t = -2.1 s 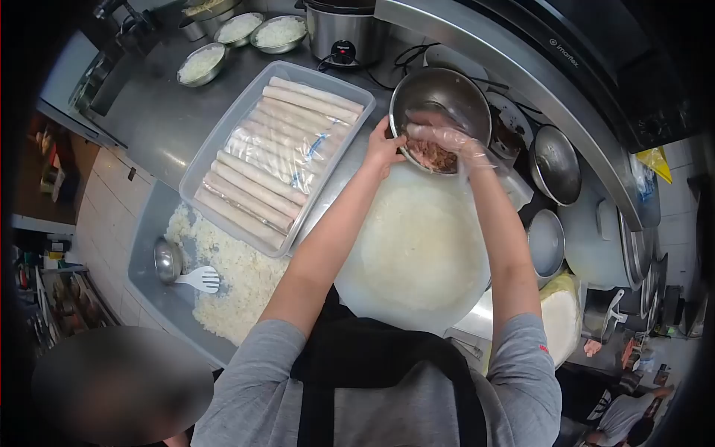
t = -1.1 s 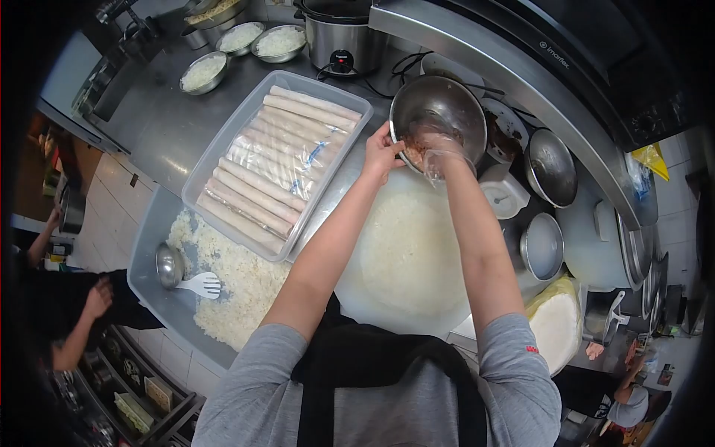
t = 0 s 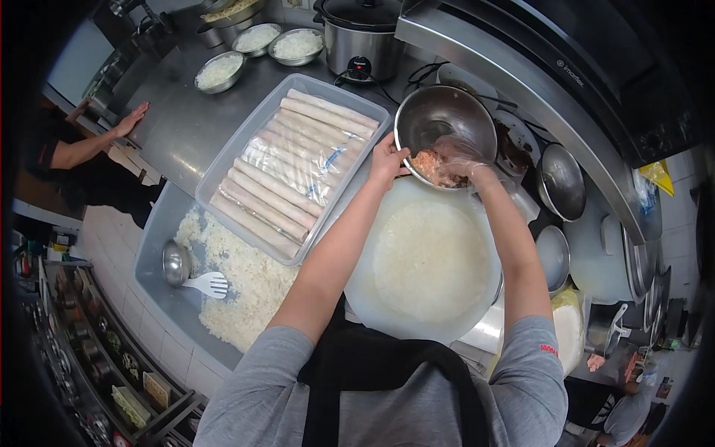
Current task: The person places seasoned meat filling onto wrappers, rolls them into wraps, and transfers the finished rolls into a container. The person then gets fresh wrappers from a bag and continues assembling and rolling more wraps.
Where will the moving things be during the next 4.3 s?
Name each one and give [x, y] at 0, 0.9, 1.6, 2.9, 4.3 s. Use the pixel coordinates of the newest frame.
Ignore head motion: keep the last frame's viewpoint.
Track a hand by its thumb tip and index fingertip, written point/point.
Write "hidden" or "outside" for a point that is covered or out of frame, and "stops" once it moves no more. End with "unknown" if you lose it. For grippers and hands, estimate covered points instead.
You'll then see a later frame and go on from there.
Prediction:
portion of meat filling: [435, 169] [433, 168] [446, 176] [555, 190] [555, 193]
left hand: [408, 150]/[406, 133] [416, 150]/[414, 133] [416, 148]/[411, 131] [383, 239]/[378, 216] [377, 243]/[382, 229]
right hand: [444, 175]/[434, 153] [417, 145]/[417, 148] [427, 166]/[424, 169] [561, 185]/[559, 171] [444, 177]/[443, 170]

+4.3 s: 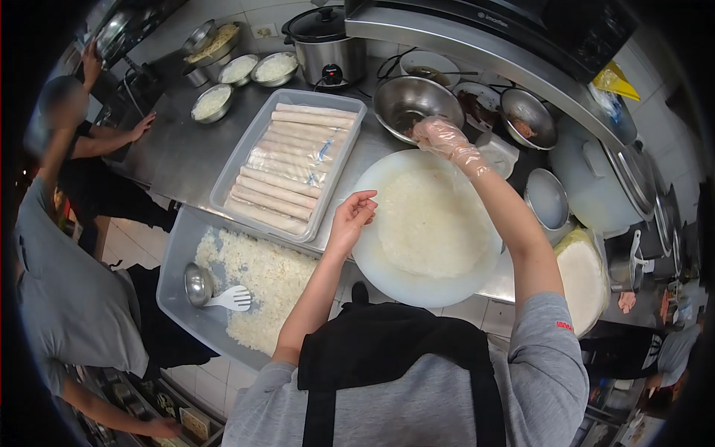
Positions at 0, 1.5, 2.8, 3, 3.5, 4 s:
portion of meat filling: [524, 129] [524, 129] [523, 135] [522, 131] [554, 148] [437, 228]
left hand: [374, 205]/[376, 194] [383, 222]/[385, 209] [504, 125]/[497, 104] [505, 124]/[499, 103] [511, 119]/[501, 100] [413, 212]/[410, 198]
right hand: [421, 141]/[418, 136] [482, 154]/[482, 150] [515, 138]/[516, 134] [515, 138]/[517, 138] [571, 143]/[562, 134] [438, 230]/[435, 211]

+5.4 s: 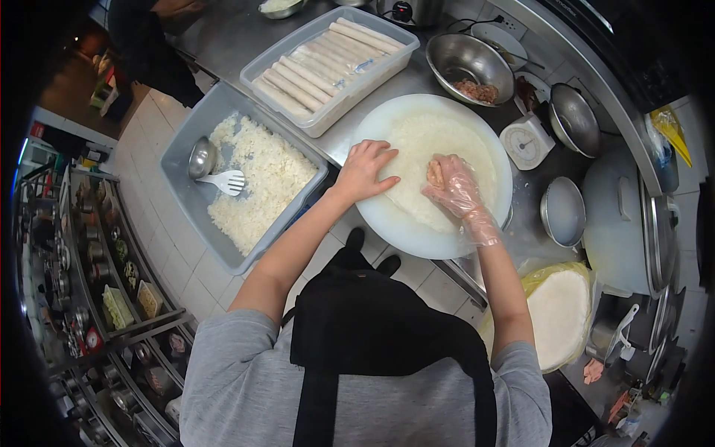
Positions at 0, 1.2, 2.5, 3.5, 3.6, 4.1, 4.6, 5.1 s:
portion of meat filling: [435, 173] [412, 162] [408, 158] [406, 154] [406, 155] [416, 163] [418, 164] [411, 161]
right hand: [428, 189]/[437, 157] [414, 195]/[419, 161] [403, 173]/[416, 147] [408, 166]/[421, 155] [402, 163]/[415, 158] [392, 152]/[400, 150] [391, 148]/[401, 141] [413, 173]/[421, 160]

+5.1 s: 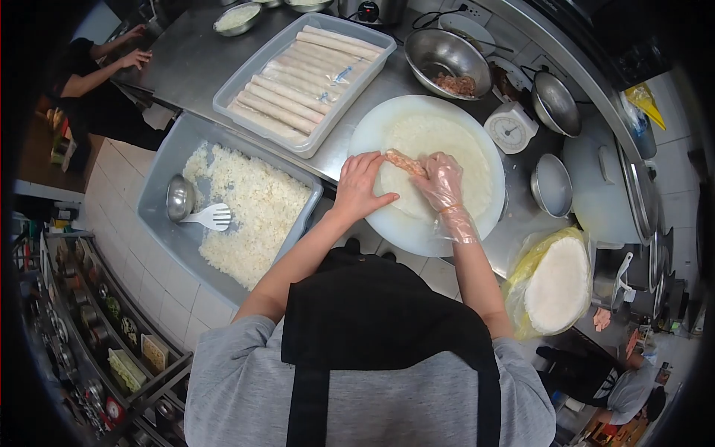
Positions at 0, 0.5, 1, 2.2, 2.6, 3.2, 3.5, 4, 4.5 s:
left hand: [393, 196]/[382, 155] [393, 196]/[382, 155] [396, 192]/[389, 136] [397, 187]/[392, 125] stops
right hand: [416, 178]/[421, 164] [394, 164]/[401, 155] [419, 180]/[427, 167] [419, 177]/[426, 165] [420, 173]/[424, 160] [418, 177]/[424, 163] [433, 181]/[435, 170] [432, 186]/[441, 172] [441, 187]/[445, 169]

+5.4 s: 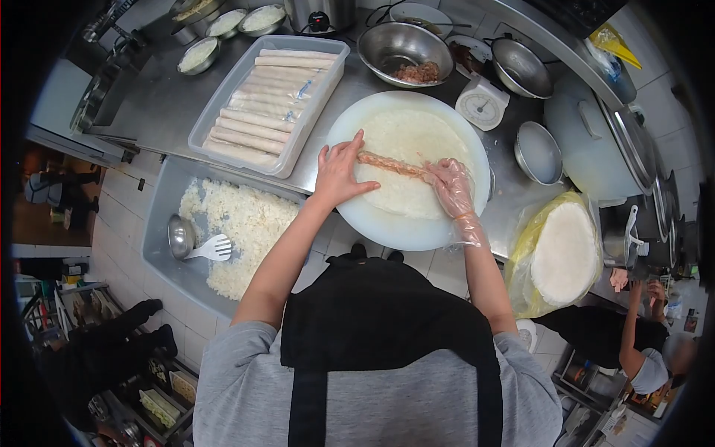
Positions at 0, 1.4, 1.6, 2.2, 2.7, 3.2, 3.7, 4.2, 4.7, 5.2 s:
portion of meat filling: [398, 167] [403, 168] [404, 168] [406, 170] [408, 170] stops
right hand: [425, 181]/[428, 167] [434, 191]/[438, 167] [441, 189]/[443, 172] [447, 190]/[449, 171] [451, 199]/[454, 174] [441, 189]/[448, 175] [456, 200]/[458, 177] [403, 173]/[403, 161] [381, 167]/[382, 156] [365, 163]/[367, 152]

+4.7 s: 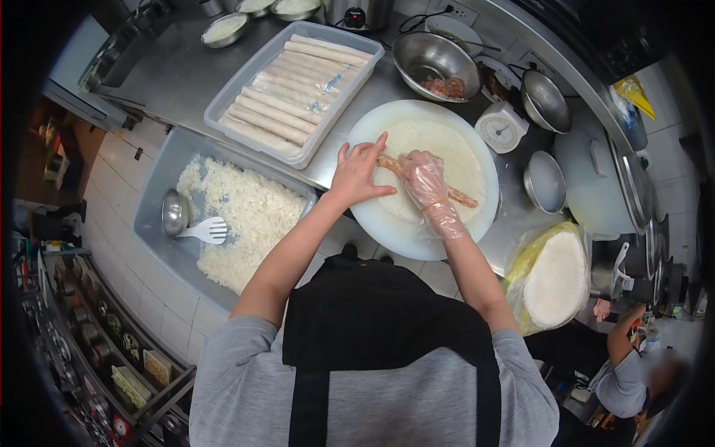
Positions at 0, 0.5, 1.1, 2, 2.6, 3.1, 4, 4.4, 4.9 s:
portion of meat filling: [427, 182] [429, 183] [427, 180] [427, 182] [433, 182] [435, 171] stops
thin round wrapper: [429, 173] [429, 173] [429, 173] [429, 173] [436, 159] [432, 152] [432, 154] stops
left hand: [392, 193]/[384, 133] [392, 192]/[381, 130] [391, 193]/[378, 128] [392, 193]/[392, 147] [436, 161]/[434, 157] [421, 182]/[433, 163] [443, 189]/[444, 175] [462, 201]/[462, 187] [440, 188]/[439, 172]
right hand: [400, 173]/[402, 163] [384, 167]/[388, 156] [424, 184]/[430, 179] [468, 214]/[478, 196] [464, 200]/[476, 185] [460, 168]/[462, 161] [445, 132]/[450, 137] [446, 132]/[445, 135] [446, 132]/[448, 142]

